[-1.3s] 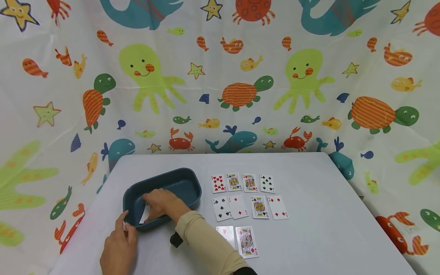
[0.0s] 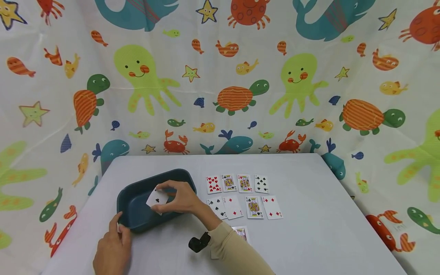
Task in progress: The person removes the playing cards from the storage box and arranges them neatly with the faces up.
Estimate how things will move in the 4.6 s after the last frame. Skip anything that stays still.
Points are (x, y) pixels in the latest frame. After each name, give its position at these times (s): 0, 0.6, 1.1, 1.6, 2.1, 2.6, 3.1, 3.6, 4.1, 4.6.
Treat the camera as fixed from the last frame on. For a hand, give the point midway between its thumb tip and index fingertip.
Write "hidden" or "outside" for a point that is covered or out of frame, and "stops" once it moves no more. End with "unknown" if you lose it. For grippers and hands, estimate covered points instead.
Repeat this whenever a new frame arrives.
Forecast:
ace of clubs playing card: (157, 201) (177, 208) (199, 218) (216, 225) (233, 235) (250, 243) (259, 241) stops
left hand: (114, 222) (113, 221) (113, 221) (113, 220) (113, 218) (112, 218) (112, 218) (112, 219) (112, 219) (112, 210)
right hand: (151, 200) (172, 207) (194, 217) (211, 224) (229, 238) (244, 248) (251, 248) (252, 246) (245, 216) (227, 183)

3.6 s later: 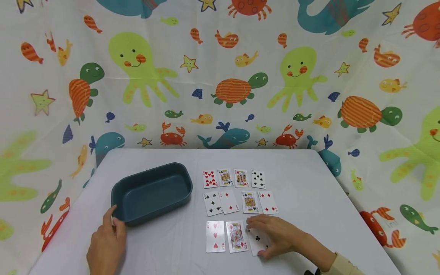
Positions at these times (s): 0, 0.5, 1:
left hand: (107, 215) (107, 214) (107, 206)
right hand: (249, 242) (243, 212) (224, 179)

